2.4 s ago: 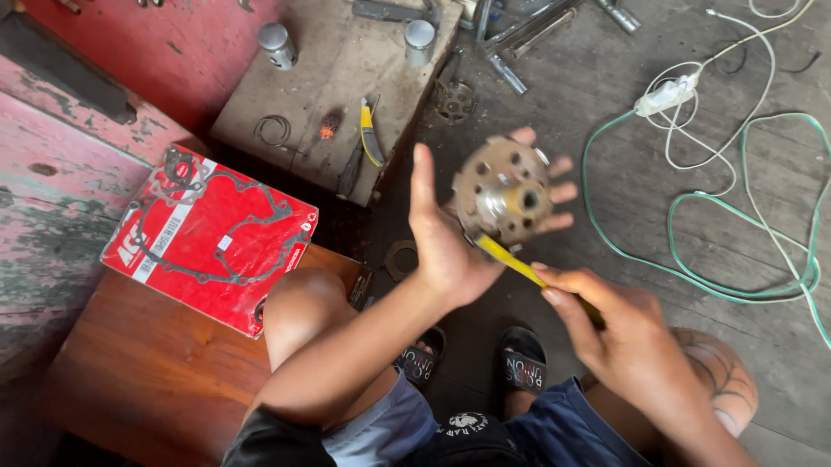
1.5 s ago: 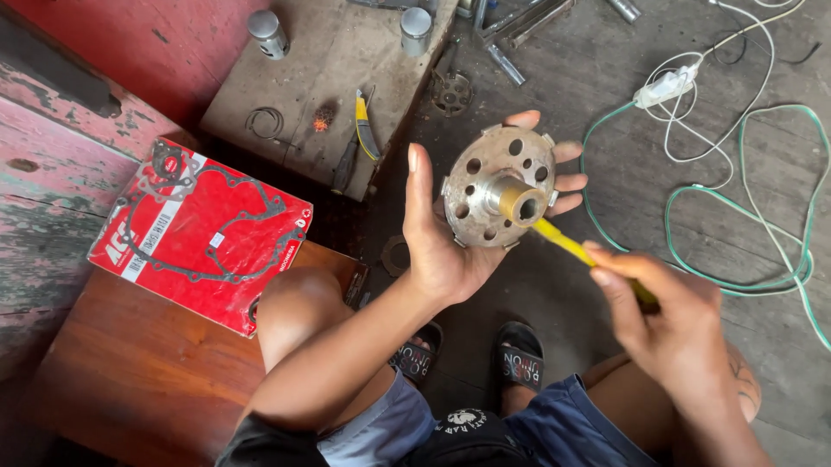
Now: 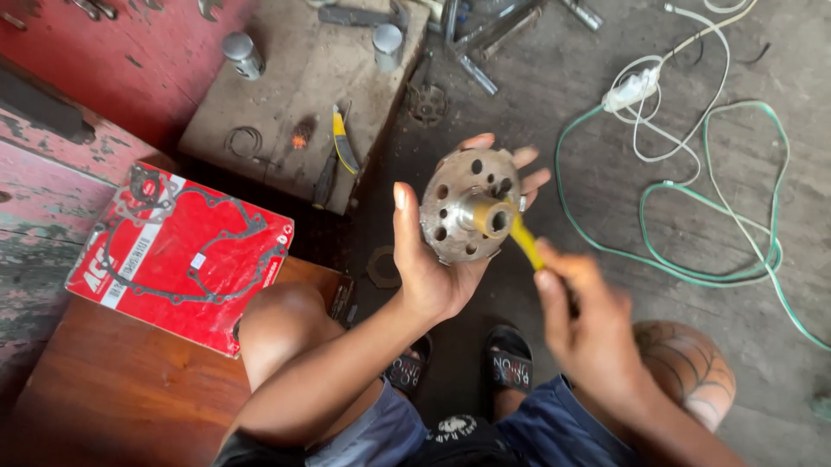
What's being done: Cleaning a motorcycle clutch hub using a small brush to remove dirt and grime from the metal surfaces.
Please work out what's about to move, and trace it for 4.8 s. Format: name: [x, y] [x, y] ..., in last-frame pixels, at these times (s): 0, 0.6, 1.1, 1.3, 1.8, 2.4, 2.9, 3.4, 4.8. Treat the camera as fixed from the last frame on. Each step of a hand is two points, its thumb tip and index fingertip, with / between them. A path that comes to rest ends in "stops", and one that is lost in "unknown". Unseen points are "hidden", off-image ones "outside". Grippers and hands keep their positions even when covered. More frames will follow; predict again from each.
round metal clutch hub: [470, 208] [462, 207] [454, 204] [454, 194] [485, 220] [481, 218] [509, 246] [518, 256] [518, 260]
small yellow brush: [534, 257] [529, 252] [516, 256] [515, 247] [551, 226] [599, 213] [596, 244] [601, 247] [603, 246]
left hand: [399, 184]/[488, 139] [394, 184]/[472, 142] [388, 194]/[463, 136] [385, 184]/[467, 124] [437, 183]/[517, 159] [407, 179]/[508, 153] [453, 179]/[555, 195] [483, 188]/[565, 228] [506, 205]/[564, 248]
right hand: [543, 280]/[545, 256] [536, 283]/[540, 255] [520, 291]/[530, 261] [521, 282]/[526, 247] [563, 255]/[566, 229] [609, 242]/[616, 212] [606, 264]/[607, 242] [618, 268]/[620, 254] [619, 265]/[622, 250]

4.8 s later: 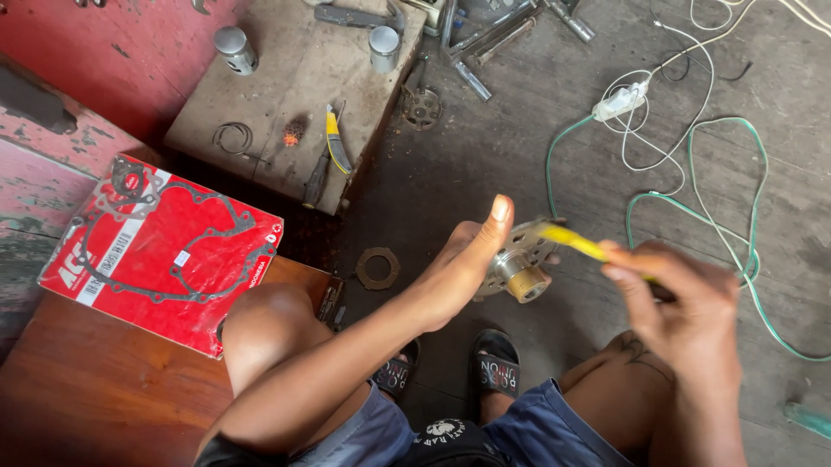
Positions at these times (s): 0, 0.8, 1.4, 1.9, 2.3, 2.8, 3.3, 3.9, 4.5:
round metal clutch hub: [509, 262] [507, 281] [508, 282] [502, 283] [513, 276] [480, 232] [448, 211] [491, 247] [491, 246]
small yellow brush: [592, 249] [562, 282] [599, 258] [588, 258] [556, 273] [534, 252] [494, 277] [522, 285] [563, 264]
left hand: [499, 207]/[554, 251] [515, 242]/[524, 280] [518, 243]/[524, 285] [511, 236]/[535, 270] [511, 226]/[543, 258] [454, 191]/[514, 182] [384, 171]/[456, 153] [451, 179]/[530, 210] [456, 184]/[527, 206]
right hand: [607, 268]/[611, 254] [585, 304]/[569, 280] [604, 269]/[593, 252] [593, 270]/[578, 253] [569, 287]/[547, 268] [553, 280]/[546, 248] [512, 306]/[502, 269] [537, 298]/[517, 286] [570, 282]/[546, 264]

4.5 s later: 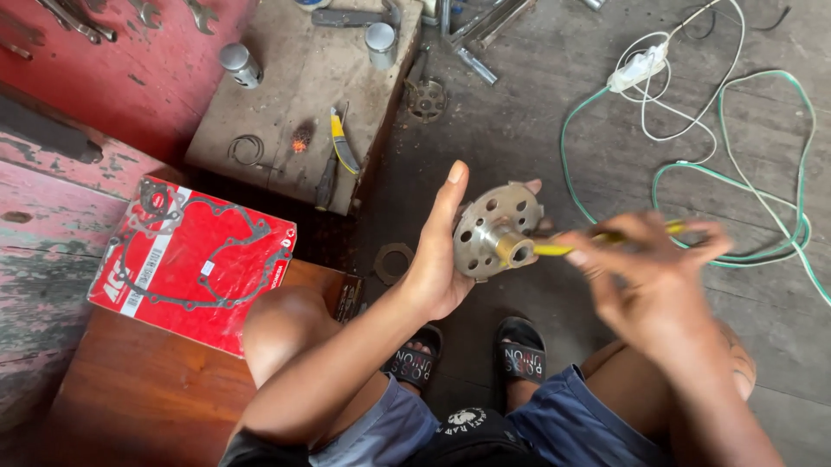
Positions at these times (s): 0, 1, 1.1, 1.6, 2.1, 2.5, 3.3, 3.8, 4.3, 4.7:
round metal clutch hub: [496, 232] [480, 213] [479, 214] [479, 214] [470, 207] [463, 209] [516, 160] [556, 177] [545, 163] [505, 180]
small yellow brush: [578, 245] [533, 269] [559, 252] [536, 264] [508, 268] [512, 250] [559, 244] [568, 232] [584, 242] [539, 234]
left hand: [452, 172]/[535, 187] [408, 168]/[507, 157] [408, 170]/[506, 154] [408, 174]/[507, 156] [396, 182]/[490, 141] [395, 184]/[473, 143] [444, 125]/[536, 99] [498, 147]/[573, 114] [493, 133]/[553, 105] [444, 145]/[523, 125]
right hand: [589, 264]/[559, 247] [538, 282]/[515, 262] [572, 276]/[551, 245] [554, 287]/[528, 256] [526, 287]/[508, 255] [532, 275]/[519, 243] [576, 276]/[570, 239] [576, 261]/[584, 224] [598, 280]/[607, 220] [556, 283]/[548, 247]

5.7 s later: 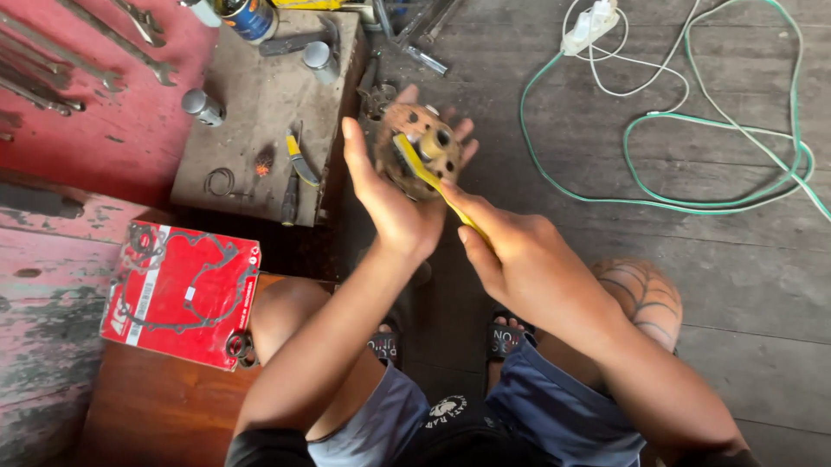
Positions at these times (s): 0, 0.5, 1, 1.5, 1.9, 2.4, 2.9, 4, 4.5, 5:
round metal clutch hub: [417, 150] [365, 151] [349, 167] [343, 168] [349, 171] [312, 157] [327, 161] [342, 167] [348, 165] [340, 163]
small yellow brush: [444, 192] [368, 173] [362, 191] [361, 197] [353, 189] [398, 179] [430, 142] [441, 164] [434, 157] [423, 163]
left hand: [345, 131]/[414, 85] [289, 135]/[352, 97] [285, 159]/[341, 111] [290, 164]/[336, 113] [291, 163]/[342, 116] [234, 149]/[298, 100] [258, 139]/[315, 101] [279, 143]/[348, 98] [288, 139]/[343, 104] [276, 140]/[331, 106]
right hand: [471, 242]/[447, 189] [411, 238]/[380, 169] [403, 249]/[374, 194] [413, 269]/[377, 208] [394, 259]/[363, 198] [463, 214]/[415, 187] [450, 162]/[438, 131] [468, 191]/[452, 161] [459, 179]/[441, 153] [450, 182]/[427, 156]

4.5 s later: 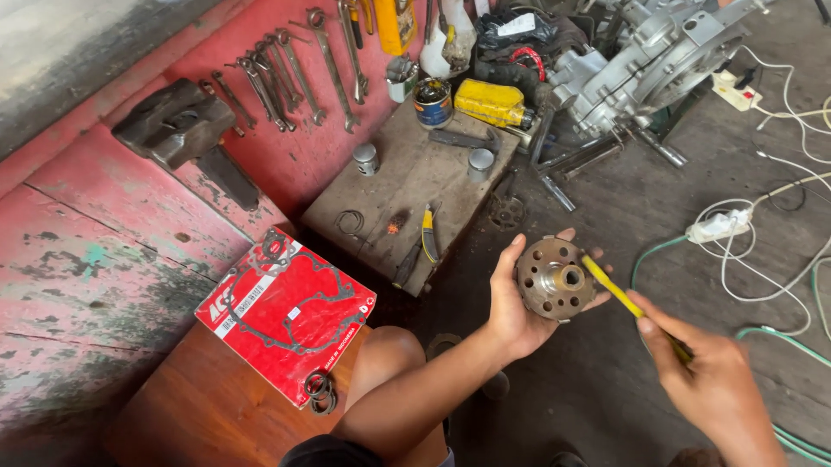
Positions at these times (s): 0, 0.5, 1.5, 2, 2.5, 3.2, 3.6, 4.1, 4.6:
round metal clutch hub: [554, 278] [549, 273] [538, 271] [543, 273] [548, 274] [552, 281] [559, 283] [558, 278] [553, 278]
small yellow brush: [630, 305] [620, 306] [603, 304] [610, 304] [612, 311] [622, 313] [625, 302] [623, 303] [621, 313]
left hand: [520, 237]/[570, 230] [511, 235]/[558, 227] [501, 233]/[547, 222] [508, 234]/[559, 221] [512, 236]/[564, 224] [518, 242]/[567, 234] [527, 241]/[578, 236] [525, 237]/[574, 229] [524, 237]/[570, 230]
right hand: [649, 335]/[638, 304] [642, 334]/[628, 302] [618, 327]/[602, 293] [630, 332]/[611, 295] [629, 339]/[612, 299] [640, 341]/[621, 304] [645, 333]/[634, 295] [641, 331]/[626, 293] [640, 340]/[616, 301]

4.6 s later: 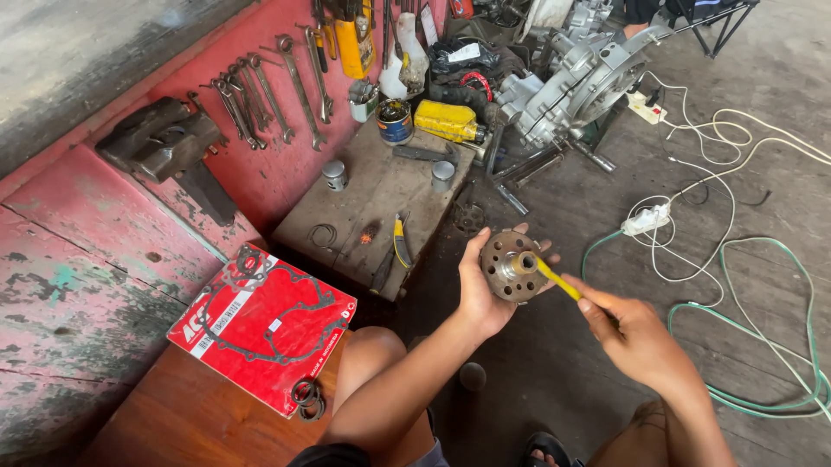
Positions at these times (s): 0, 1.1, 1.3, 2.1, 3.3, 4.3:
round metal clutch hub: [513, 266] [513, 263] [514, 264] [508, 263] [516, 278] [523, 291]
left hand: [485, 231]/[523, 224] [481, 229]/[523, 222] [483, 230]/[524, 223] [478, 232]/[520, 220] [491, 237]/[527, 236] [497, 254]/[538, 252]
right hand: [589, 311]/[566, 281] [589, 304]/[573, 273] [592, 307]/[574, 278] [589, 319]/[566, 286] [590, 317]/[564, 291] [590, 328]/[564, 294]

